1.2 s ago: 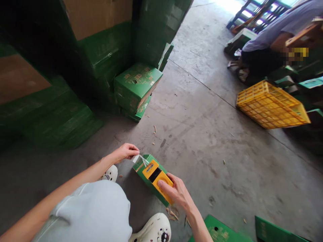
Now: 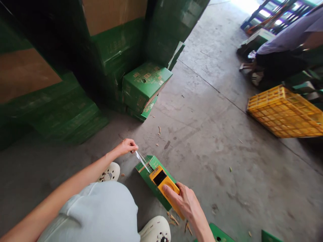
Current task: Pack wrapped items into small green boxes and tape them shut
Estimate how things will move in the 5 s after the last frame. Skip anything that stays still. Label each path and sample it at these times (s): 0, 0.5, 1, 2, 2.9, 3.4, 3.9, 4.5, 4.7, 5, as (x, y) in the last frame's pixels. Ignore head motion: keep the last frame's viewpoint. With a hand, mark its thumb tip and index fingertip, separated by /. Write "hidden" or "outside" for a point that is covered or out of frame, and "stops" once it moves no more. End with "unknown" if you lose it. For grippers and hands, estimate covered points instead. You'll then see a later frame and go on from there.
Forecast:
yellow tape dispenser: (164, 184) (160, 181) (160, 179) (159, 179) (165, 186) (169, 197) (171, 202) (179, 214) stops
small green cardboard box: (154, 181) (154, 181) (154, 181) (154, 181) (158, 184) (159, 185) (160, 185) (159, 187) (158, 186) (154, 185)
left hand: (138, 148)/(135, 149) (138, 150)/(135, 151) (142, 157)/(141, 159) (144, 162)/(146, 158) (147, 181)/(158, 164) (145, 181)/(158, 169) (151, 191)/(166, 176) (148, 190)/(165, 177) (147, 191)/(165, 178) (148, 199)/(172, 184)
right hand: (166, 185)/(173, 196) (162, 180)/(169, 192) (162, 179)/(169, 192) (162, 179)/(168, 190) (166, 189)/(173, 199) (171, 198)/(177, 207) (175, 206)/(179, 213) (181, 214)/(186, 222) (179, 213)/(184, 220) (177, 211)/(183, 220)

